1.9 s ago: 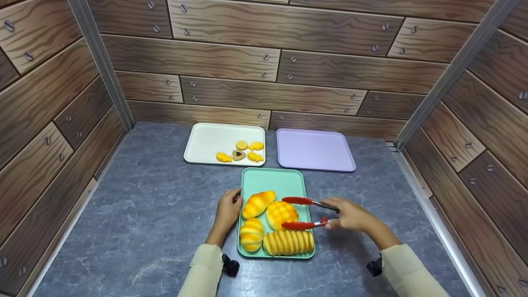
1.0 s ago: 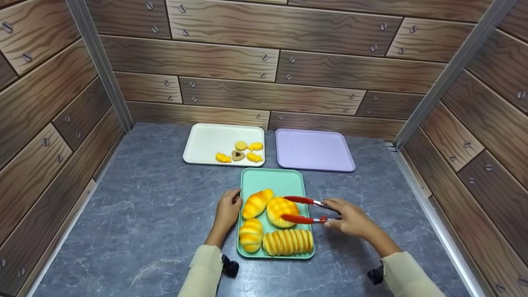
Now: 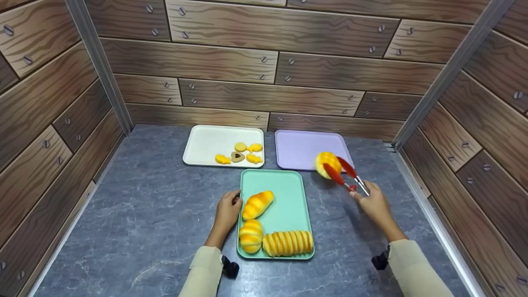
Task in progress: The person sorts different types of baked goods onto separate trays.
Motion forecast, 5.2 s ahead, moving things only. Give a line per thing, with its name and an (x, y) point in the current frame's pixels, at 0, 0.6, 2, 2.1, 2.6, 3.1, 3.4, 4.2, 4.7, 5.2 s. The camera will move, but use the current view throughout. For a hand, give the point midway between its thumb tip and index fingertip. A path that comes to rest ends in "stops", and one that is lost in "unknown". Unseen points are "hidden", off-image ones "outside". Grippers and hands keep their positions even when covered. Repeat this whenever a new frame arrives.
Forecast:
red-tipped metal tongs: (349, 179) (354, 172) (340, 204) (338, 209) (330, 239) (326, 246) (326, 247) (333, 240) (341, 220) (347, 195)
round crosshatched bun: (328, 165) (341, 158) stops
long ridged bread loaf: (288, 243) (288, 243) (288, 243) (288, 243) (288, 243) (288, 243) (288, 243) (295, 234) (307, 203) (321, 175)
right hand: (360, 190) (364, 184) (351, 209) (350, 215) (344, 241) (340, 248) (341, 249) (347, 244) (354, 226) (360, 206)

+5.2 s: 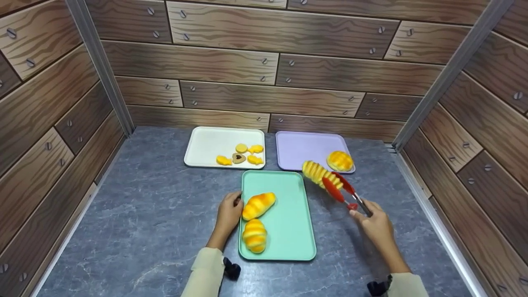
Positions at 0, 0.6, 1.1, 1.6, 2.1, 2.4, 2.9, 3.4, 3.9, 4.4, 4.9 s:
red-tipped metal tongs: (348, 196) (345, 178) (336, 170) (329, 164) (327, 162) (331, 166) (323, 180) (302, 205) (291, 205) (293, 208) (308, 202)
long ridged bread loaf: (322, 176) (325, 163) (319, 157) (316, 151) (314, 149) stops
tapered golden croissant: (259, 205) (259, 205) (259, 205) (259, 205) (259, 205) (259, 205) (259, 205) (259, 205) (259, 205) (260, 206) (275, 192)
right hand: (361, 207) (355, 189) (345, 184) (339, 177) (336, 173) (341, 177) (337, 188) (318, 209) (306, 208) (308, 210) (323, 208)

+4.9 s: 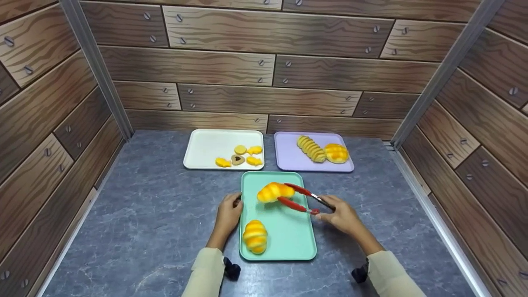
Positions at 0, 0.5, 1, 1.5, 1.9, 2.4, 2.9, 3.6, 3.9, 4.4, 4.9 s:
red-tipped metal tongs: (308, 201) (322, 182) (324, 175) (319, 170) (316, 168) (322, 177) (315, 197) (296, 234) (290, 241) (287, 241) (286, 239)
tapered golden croissant: (275, 192) (300, 165) (305, 159) (302, 156) (299, 154) stops
right hand: (323, 207) (336, 192) (333, 188) (328, 182) (326, 181) (332, 188) (330, 203) (311, 235) (304, 242) stops

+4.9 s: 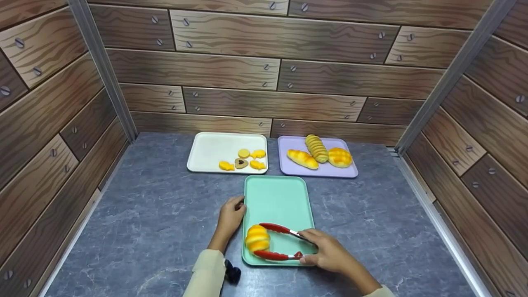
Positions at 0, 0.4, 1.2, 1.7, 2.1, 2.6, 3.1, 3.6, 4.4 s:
red-tipped metal tongs: (289, 244) (300, 230) (337, 197) (343, 186) (335, 181) (334, 179) (334, 183) (347, 197) (344, 211)
plump striped bread roll: (257, 238) (270, 218) (317, 179) (328, 170) (323, 165) stops
right hand: (304, 246) (315, 234) (349, 206) (352, 199) (344, 196) (341, 194) (344, 196) (357, 210) (352, 225)

